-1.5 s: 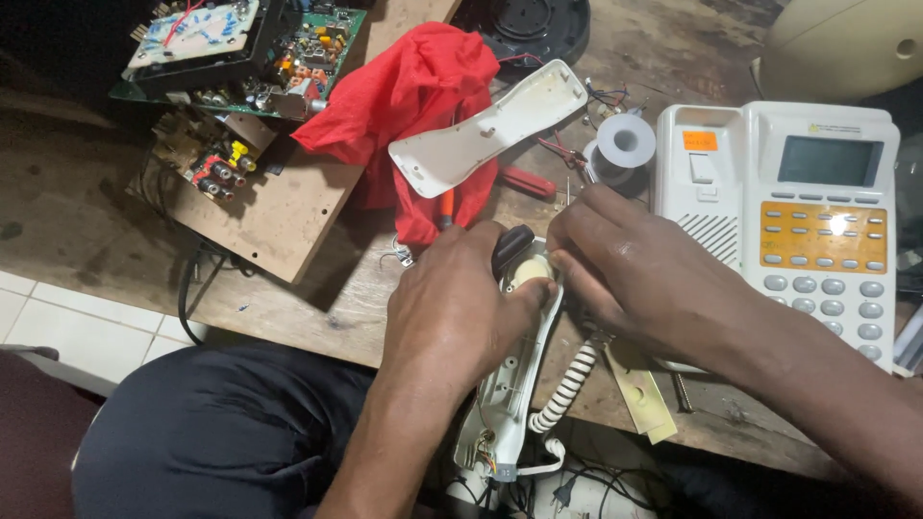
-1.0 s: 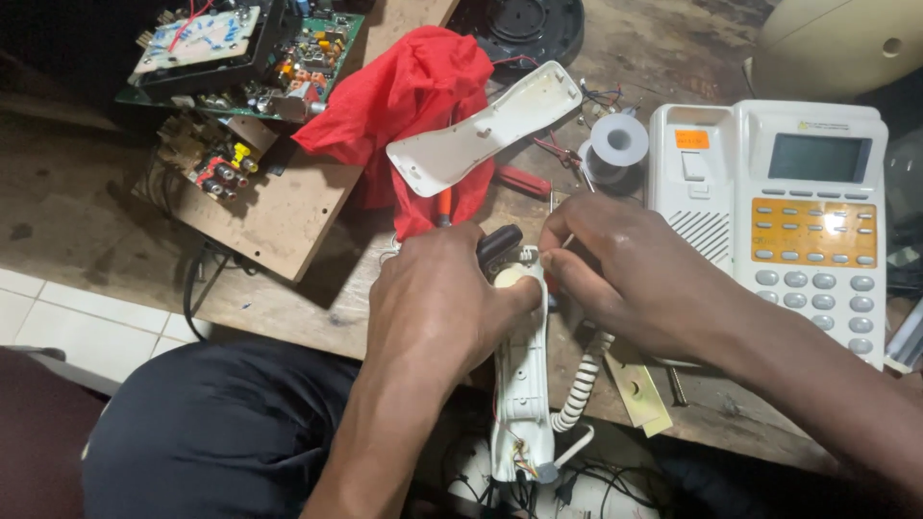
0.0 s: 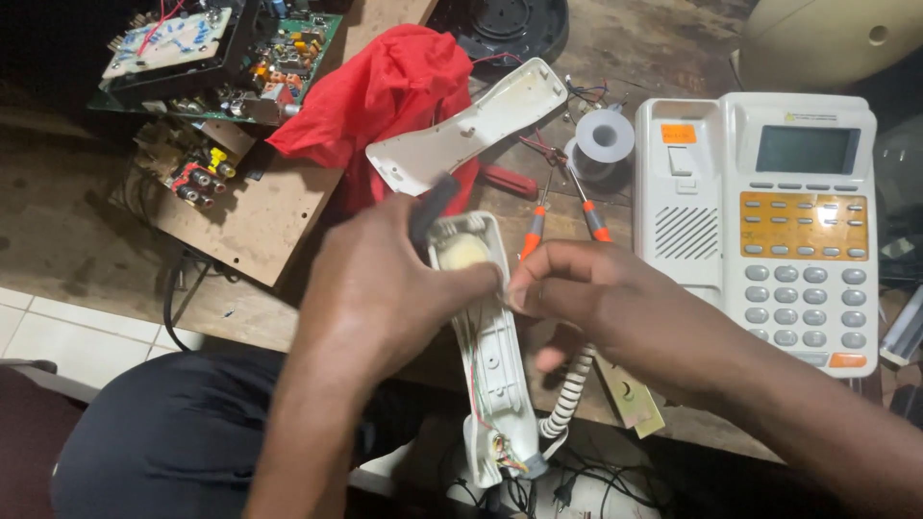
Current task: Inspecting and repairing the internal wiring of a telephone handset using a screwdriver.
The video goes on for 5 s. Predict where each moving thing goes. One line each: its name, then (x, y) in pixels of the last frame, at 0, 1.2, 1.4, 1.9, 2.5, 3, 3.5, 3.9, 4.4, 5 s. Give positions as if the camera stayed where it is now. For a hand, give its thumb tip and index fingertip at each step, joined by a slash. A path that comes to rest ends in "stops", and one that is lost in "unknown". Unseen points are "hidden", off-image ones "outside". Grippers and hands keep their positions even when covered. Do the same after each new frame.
open white telephone handset with wiring: (487, 346) (497, 330) (494, 339) (492, 341) (474, 325) (447, 312) (474, 326) (472, 329) (522, 344) (522, 344)
black-handled screwdriver: (431, 208) (396, 254) (399, 256) (402, 250) (402, 250) (404, 248) (406, 248) (403, 249) (420, 231) (476, 252)
left hand: (488, 280)/(429, 206) (422, 265)/(371, 284) (425, 272)/(371, 287) (415, 276)/(369, 281) (412, 272)/(373, 279) (416, 272)/(377, 281) (416, 271)/(379, 278) (413, 273)/(374, 279) (427, 280)/(420, 220) (476, 336)/(476, 238)
right hand: (514, 293)/(520, 307) (473, 270)/(479, 266) (458, 286)/(473, 273) (446, 282)/(463, 281) (470, 326)/(464, 311) (488, 324)/(489, 310) (518, 333)/(484, 314) (464, 315)/(485, 315) (428, 248)/(419, 211) (464, 255)/(470, 241)

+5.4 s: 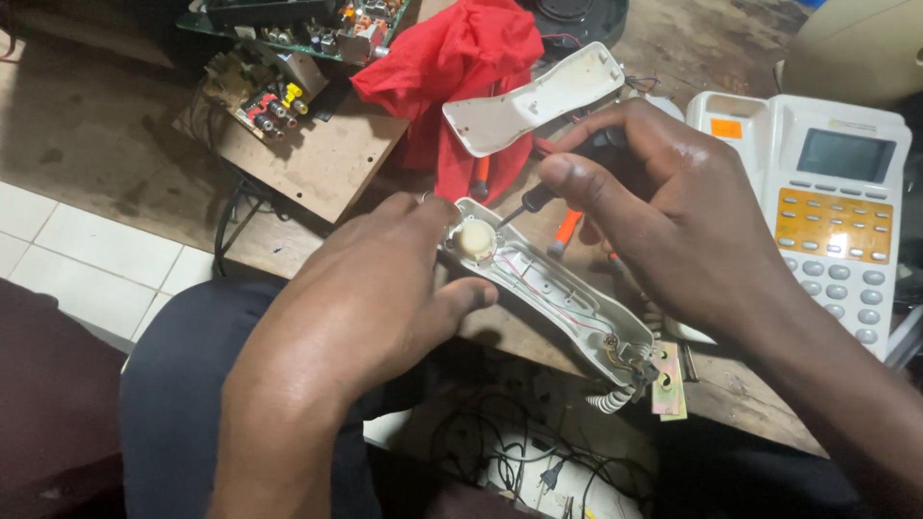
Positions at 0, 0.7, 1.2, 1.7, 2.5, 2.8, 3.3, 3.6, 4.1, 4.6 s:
open white telephone handset with wiring: (548, 293) (549, 291) (546, 288) (550, 291) (548, 289) (548, 291) (552, 308) (551, 317) (491, 269) (552, 309)
black-handled screwdriver: (551, 187) (534, 197) (532, 200) (532, 202) (535, 202) (552, 186) (532, 250) (507, 254) (517, 247) (528, 240)
left hand: (486, 290)/(453, 245) (499, 299)/(457, 252) (456, 251)/(426, 237) (472, 237)/(438, 228) (482, 219)/(434, 214) (479, 248)/(478, 214) (461, 230)/(455, 216) (457, 227)/(447, 217) stops
right hand: (547, 164)/(558, 164) (525, 190)/(535, 183) (524, 185)/(532, 184) (521, 193)/(529, 190) (523, 195)/(534, 184) (546, 172)/(554, 165) (511, 251)/(507, 250) (508, 255)/(535, 267) (514, 257)/(535, 267) (508, 248)/(495, 256)

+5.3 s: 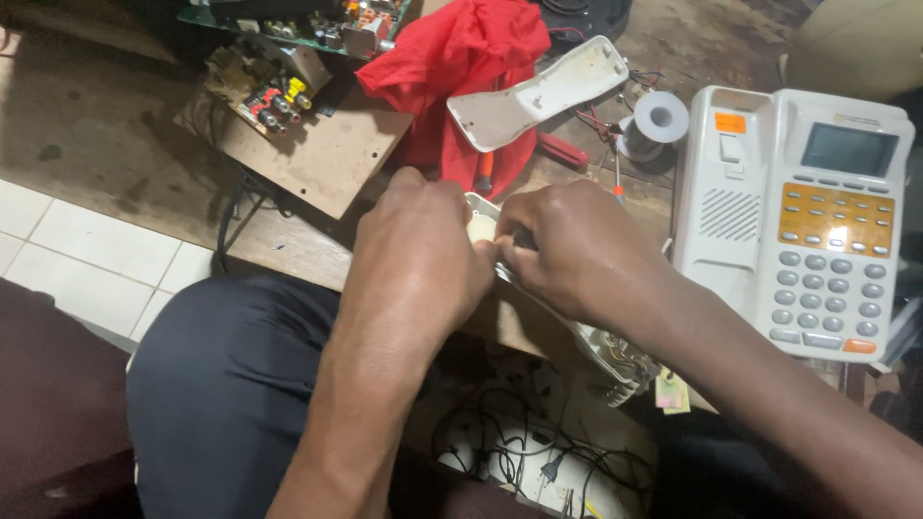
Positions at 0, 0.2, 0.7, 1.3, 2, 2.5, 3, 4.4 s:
open white telephone handset with wiring: (555, 308) (556, 296) (558, 295) (582, 332) (558, 291) (561, 285) (561, 285) (494, 257)
black-handled screwdriver: (525, 239) (546, 226) (554, 225) (528, 246) (560, 233) (599, 229) (624, 181) hidden
tiny metal screw: hidden hidden (508, 240) hidden hidden (517, 190) (544, 184) hidden
left hand: (493, 246)/(457, 225) (490, 231)/(462, 223) (505, 241)/(463, 219) (481, 224)/(464, 225) (478, 222)/(470, 225) (520, 199)/(514, 203) (534, 193)/(536, 210) (476, 221)/(439, 204)
right hand: (505, 245)/(511, 253) (507, 236)/(500, 239) (512, 238)/(494, 235) (507, 243)/(524, 240) (535, 232)/(535, 239) (530, 182)/(525, 202) (555, 181)/(553, 188) (490, 230)/(523, 245)

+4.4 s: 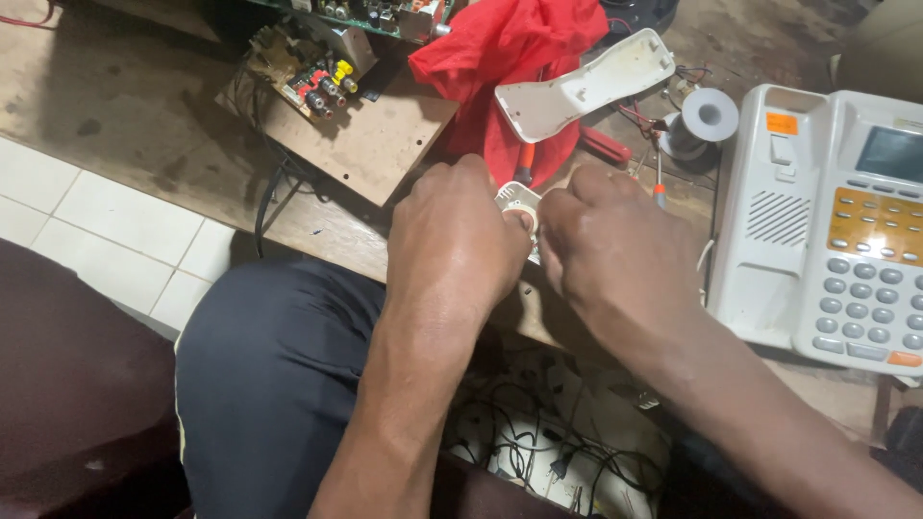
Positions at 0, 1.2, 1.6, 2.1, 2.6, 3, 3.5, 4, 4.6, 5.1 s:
open white telephone handset with wiring: (534, 252) (597, 275) (602, 274) (600, 276) (603, 280) (603, 277) (602, 282) (532, 230) (608, 285) (608, 285)
black-handled screwdriver: hidden (639, 201) (667, 206) (609, 188) (593, 200) (596, 191) (621, 215) (636, 229) (654, 247) (648, 193)
tiny metal screw: hidden hidden (550, 226) hidden hidden hidden hidden hidden (575, 188) (567, 198)
left hand: (520, 215)/(481, 196) (510, 218)/(483, 194) (531, 219)/(503, 193) (494, 240)/(506, 204) (501, 251)/(508, 214) (515, 250)/(509, 214) (496, 229)/(505, 206) (494, 229)/(498, 191) (574, 195)/(564, 199) (546, 199)/(550, 226)
right hand: (534, 225)/(566, 242) (605, 212)/(594, 208) (636, 214)/(619, 180) (590, 186)/(609, 167) (582, 174)/(595, 168) (588, 169)/(603, 163) (585, 215)/(561, 205) (556, 239)/(577, 240) (579, 179)/(586, 206) (569, 203)/(572, 202)

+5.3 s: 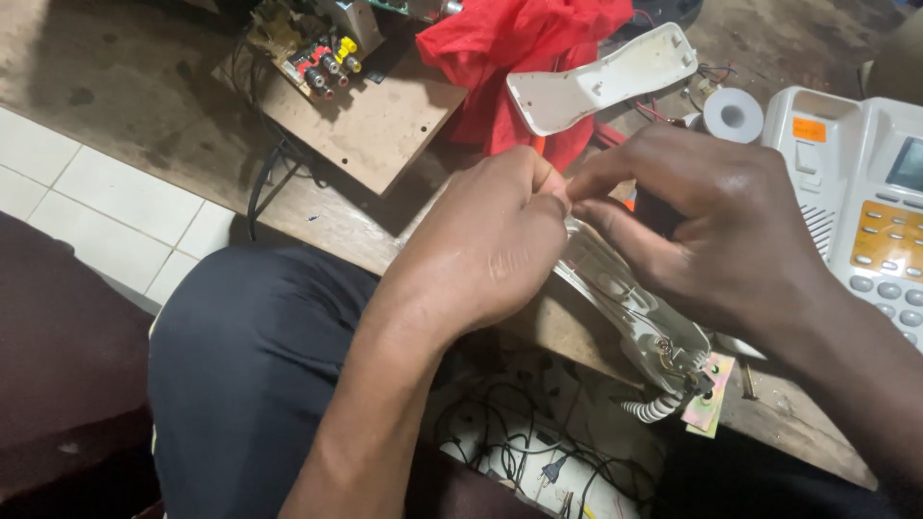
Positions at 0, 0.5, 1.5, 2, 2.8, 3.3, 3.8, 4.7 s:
open white telephone handset with wiring: (613, 291) (601, 301) (582, 285) (599, 282) (604, 280) (602, 286) (607, 283) (613, 284)
black-handled screwdriver: (658, 215) (608, 243) (632, 231) (678, 223) (609, 194) (625, 197) (611, 198) (637, 188)
left hand: (544, 203)/(548, 229) (527, 201)/(493, 187) (520, 224)/(492, 194) (529, 222)/(500, 200) (515, 249)/(509, 208) (515, 251)/(514, 212) (502, 253)/(509, 196) (538, 227)/(549, 188)
right hand: (578, 204)/(573, 196) (571, 243)/(586, 240) (583, 242)/(577, 206) (653, 195)/(626, 173) (593, 173)/(613, 174) (575, 206)/(593, 190) (595, 163)/(613, 171) (639, 128)/(650, 149)

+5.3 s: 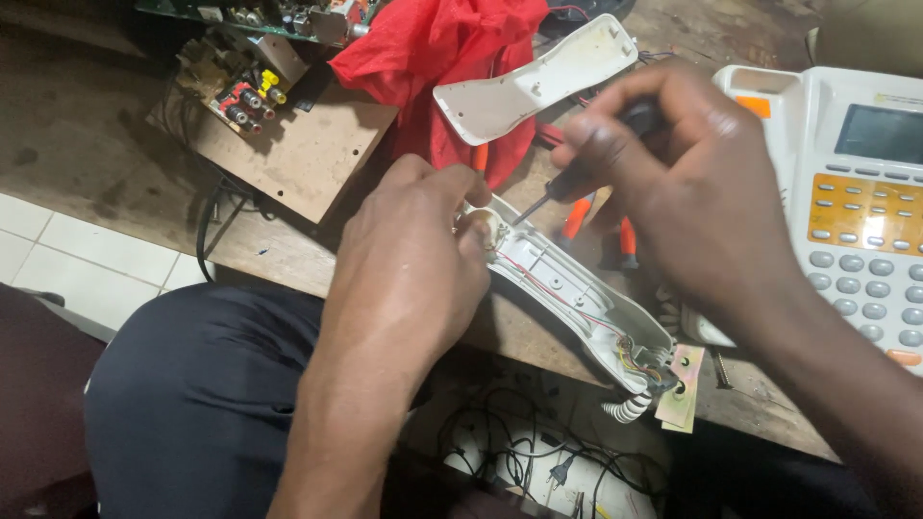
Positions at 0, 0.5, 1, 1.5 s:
black-handled screwdriver: (580, 176) (563, 190) (561, 197) (583, 184)
left hand: (472, 227)/(479, 206) (498, 238)/(506, 220) (507, 235)/(506, 221) (484, 233)/(498, 227)
right hand: (568, 122)/(592, 129) (549, 142)/(564, 157) (534, 169)/(559, 163) (573, 127)/(594, 152)

